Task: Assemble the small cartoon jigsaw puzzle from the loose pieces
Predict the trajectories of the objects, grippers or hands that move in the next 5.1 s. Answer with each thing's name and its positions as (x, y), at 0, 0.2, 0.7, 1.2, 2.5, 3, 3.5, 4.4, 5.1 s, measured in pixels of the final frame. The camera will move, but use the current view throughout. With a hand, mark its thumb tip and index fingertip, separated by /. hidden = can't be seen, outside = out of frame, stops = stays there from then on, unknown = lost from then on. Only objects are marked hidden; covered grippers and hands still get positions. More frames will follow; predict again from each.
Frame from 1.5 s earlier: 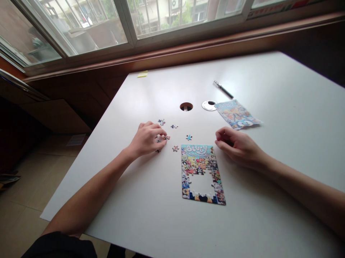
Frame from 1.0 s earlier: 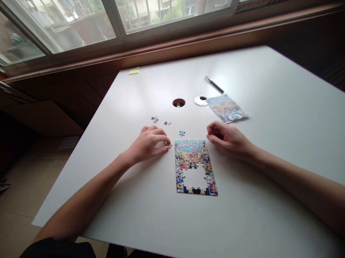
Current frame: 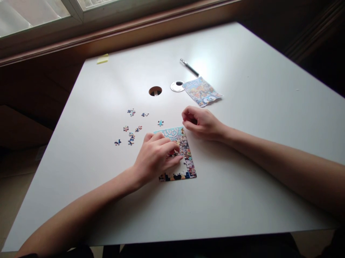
left hand: (182, 155)/(177, 152) (181, 156)/(176, 152) (176, 156)/(179, 153) (176, 160)/(177, 157) (171, 157)/(181, 150) (168, 149)/(174, 141) (122, 139)/(118, 144) (117, 146)/(116, 148) (114, 144)/(112, 145)
right hand: (187, 124)/(187, 122) (187, 123)/(187, 122) (181, 136)/(183, 134) (180, 140)/(182, 136) (179, 140)/(181, 136) (180, 140)/(182, 136) (183, 122)/(189, 124) (186, 118)/(195, 121) (185, 118)/(194, 122)

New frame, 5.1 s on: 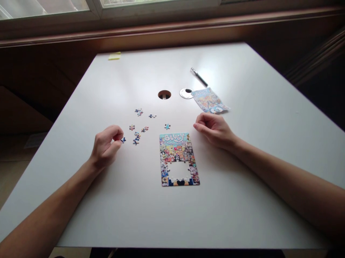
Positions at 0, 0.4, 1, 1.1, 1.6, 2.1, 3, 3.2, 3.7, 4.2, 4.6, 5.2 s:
orange and brown jigsaw piece: (132, 128) (132, 128) (132, 128) (132, 128) (131, 131) (129, 134) (141, 146) (143, 146) (140, 140) (140, 139) (139, 138) (139, 142)
left hand: (120, 142)/(118, 143) (118, 139)/(115, 142) (123, 134)/(128, 127) (122, 134)/(128, 127) (127, 135)/(131, 130) (127, 135)/(130, 133) (135, 145)/(138, 140) (140, 149)/(144, 146) (137, 140)/(140, 135) (140, 144)/(137, 137) (140, 146)/(139, 135) (141, 150)/(138, 140)
right hand: (194, 125)/(201, 130) (194, 125)/(202, 130) (193, 127)/(201, 132) (193, 128)/(201, 132) (191, 130)/(200, 134) stops

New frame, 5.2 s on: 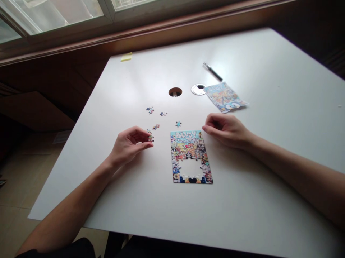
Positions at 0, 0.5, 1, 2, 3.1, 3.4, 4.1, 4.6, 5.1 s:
left hand: (153, 146)/(150, 137) (154, 147)/(149, 139) (154, 149)/(150, 140) (153, 146)/(154, 135) (153, 145)/(153, 138) (154, 147)/(154, 140) (154, 147)/(153, 140) (154, 147)/(153, 142) (154, 149)/(153, 144)

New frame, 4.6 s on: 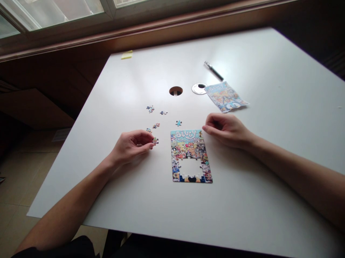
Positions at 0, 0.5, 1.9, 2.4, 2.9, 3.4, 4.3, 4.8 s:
orange and brown jigsaw piece: (155, 141) (155, 142) (155, 142) (155, 144) (155, 144) (157, 145) (157, 145) (190, 160)
left hand: (154, 146)/(154, 141) (154, 148)/(153, 143) (153, 147)/(151, 143) (153, 148)/(151, 145) (153, 148)/(152, 144) (154, 149)/(155, 145) (154, 148)/(155, 144) (189, 163)/(190, 160)
right hand: (203, 128)/(213, 131) (203, 128)/(214, 131) (203, 129)/(214, 131) (203, 128)/(214, 131) (204, 129)/(214, 131) (203, 128)/(214, 131) (203, 129)/(214, 131) (198, 147)/(199, 147)

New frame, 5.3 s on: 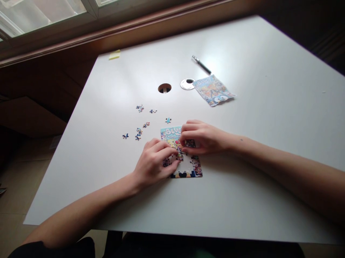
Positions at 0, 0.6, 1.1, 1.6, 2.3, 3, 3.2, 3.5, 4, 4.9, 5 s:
left hand: (177, 159)/(178, 155) (177, 160)/(179, 158) (176, 165)/(182, 159) (116, 130)/(121, 128) (124, 137)/(127, 137) stops
right hand: (184, 148)/(184, 146) (184, 148)/(185, 146) (184, 148)/(184, 146) (186, 145)/(184, 143) (188, 140)/(187, 140) (187, 139)/(187, 140) stops

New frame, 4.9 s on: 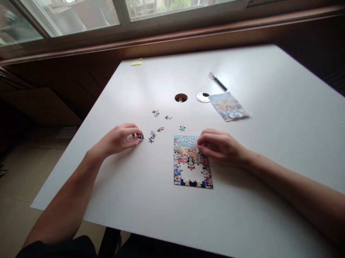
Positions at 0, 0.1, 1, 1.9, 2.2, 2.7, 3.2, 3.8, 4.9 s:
red and white jigsaw piece: (160, 130) (160, 130) (160, 130) (167, 133) (191, 152) (192, 156) (185, 164) stops
left hand: (140, 140)/(143, 139) (141, 140)/(144, 138) (141, 140)/(145, 138) (170, 134)/(169, 133) (192, 150)/(187, 150) (185, 152)/(184, 153) (173, 170)/(182, 168) (173, 171)/(183, 169) (173, 173)/(184, 168)
right hand: (201, 148)/(202, 149) (201, 147)/(202, 149) (201, 148)/(202, 149) (200, 148)/(201, 149) (196, 155)/(197, 154) (197, 156)/(197, 158) (193, 164)/(194, 168) (192, 165)/(194, 169) (202, 165)/(189, 170)

